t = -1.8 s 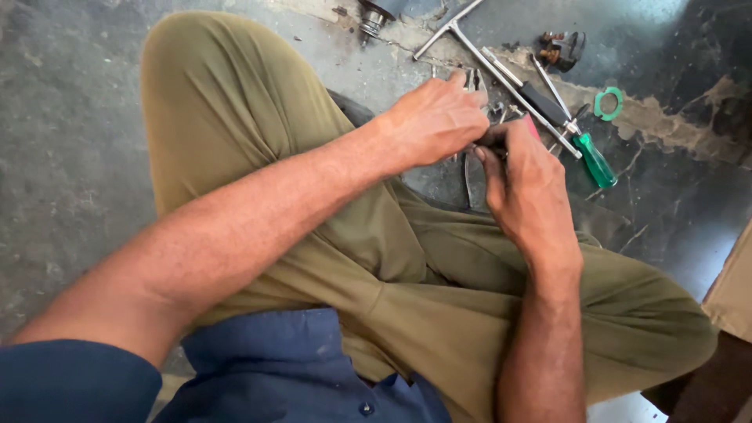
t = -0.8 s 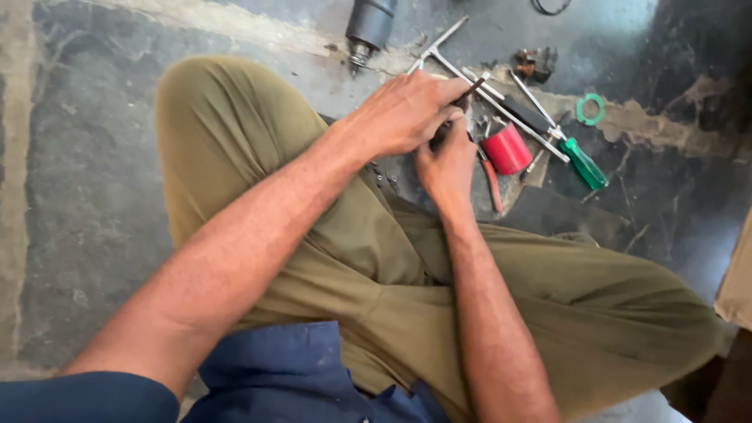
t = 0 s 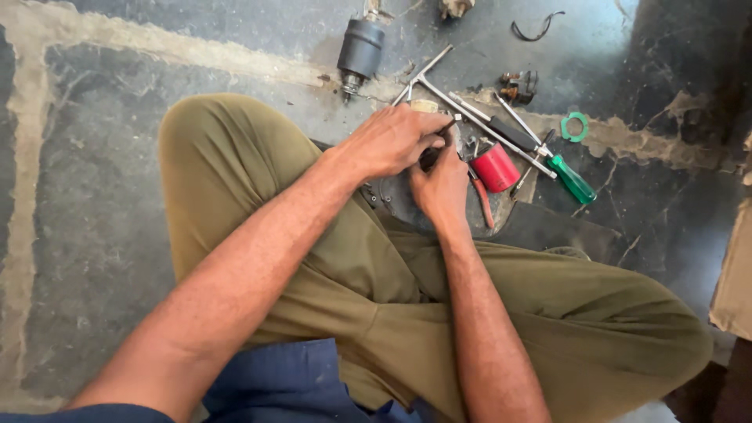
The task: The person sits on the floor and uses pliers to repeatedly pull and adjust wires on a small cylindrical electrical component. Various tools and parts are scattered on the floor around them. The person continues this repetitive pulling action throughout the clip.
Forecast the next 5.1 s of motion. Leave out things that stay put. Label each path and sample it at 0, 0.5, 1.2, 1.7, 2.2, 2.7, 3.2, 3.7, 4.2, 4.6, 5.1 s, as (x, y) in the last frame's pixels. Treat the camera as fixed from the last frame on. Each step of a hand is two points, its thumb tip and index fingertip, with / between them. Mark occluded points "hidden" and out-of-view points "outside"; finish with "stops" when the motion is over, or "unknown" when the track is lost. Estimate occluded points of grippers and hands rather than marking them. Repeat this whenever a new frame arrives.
small cylindrical component with wires: (425, 114) (422, 113) (426, 111) (427, 112) (422, 102) (422, 106) (423, 116) (409, 131) (412, 122) stops
pliers with one red handle: (470, 172) (459, 157) (459, 156) (480, 143) (497, 144) (486, 167) (495, 160) (516, 163) (490, 187) (477, 168) (458, 156)
left hand: (438, 143)/(448, 121) (437, 143)/(446, 125) (427, 141)/(436, 137) (433, 136)/(435, 142) (423, 132)/(443, 128) (424, 136)/(436, 133) (428, 148)/(437, 124) (409, 158)/(410, 113) (427, 147)/(409, 111) (425, 146)/(402, 125) (419, 140)/(400, 126)
right hand: (412, 157)/(441, 124) (432, 196)/(453, 140) (438, 201)/(458, 159) (460, 162)/(466, 134) (476, 165)/(520, 119) (460, 202)/(512, 154) (462, 191)/(515, 157) (473, 195)/(536, 164) (457, 199)/(502, 192) (449, 184)/(481, 175) (438, 179)/(466, 167)

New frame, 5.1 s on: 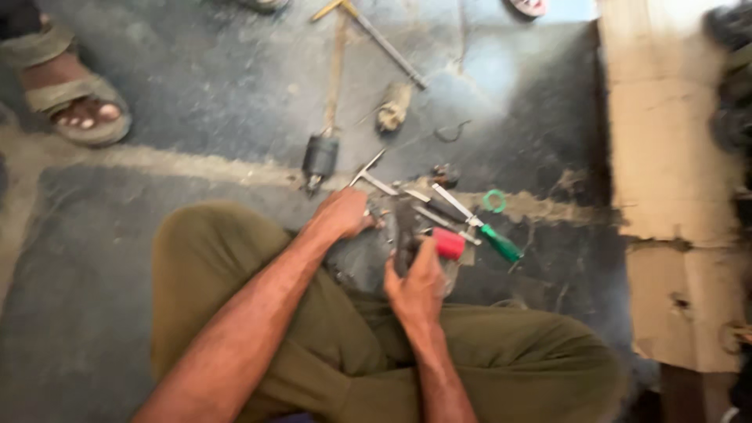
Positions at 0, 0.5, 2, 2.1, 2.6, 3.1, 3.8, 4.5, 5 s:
small cylindrical component with wires: (371, 211) (367, 212) (390, 219) (391, 215) (392, 200) (401, 214) (370, 209) (364, 215) (364, 215)
pliers with one red handle: (404, 235) (405, 231) (395, 248) stops
left hand: (374, 224)/(358, 214) (376, 222)/(366, 213) (398, 244)/(396, 202) (394, 230)/(393, 199) (416, 224)/(408, 185) (411, 236)/(410, 198) (376, 220)/(368, 186) outside/(189, 413) outside/(188, 416)
right hand: (392, 255)/(413, 243) (392, 253)/(428, 235) (420, 248)/(420, 249) (417, 248)/(419, 248) (430, 246)/(432, 247) (428, 245)/(430, 248) (399, 255)/(410, 246) unknown

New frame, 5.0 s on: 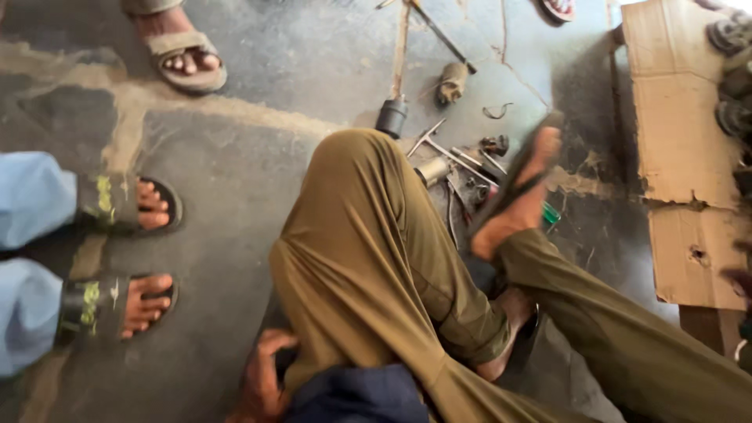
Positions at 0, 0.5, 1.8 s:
left hand: (297, 360)/(284, 334) (269, 348)/(264, 327) (320, 363)/(300, 313)

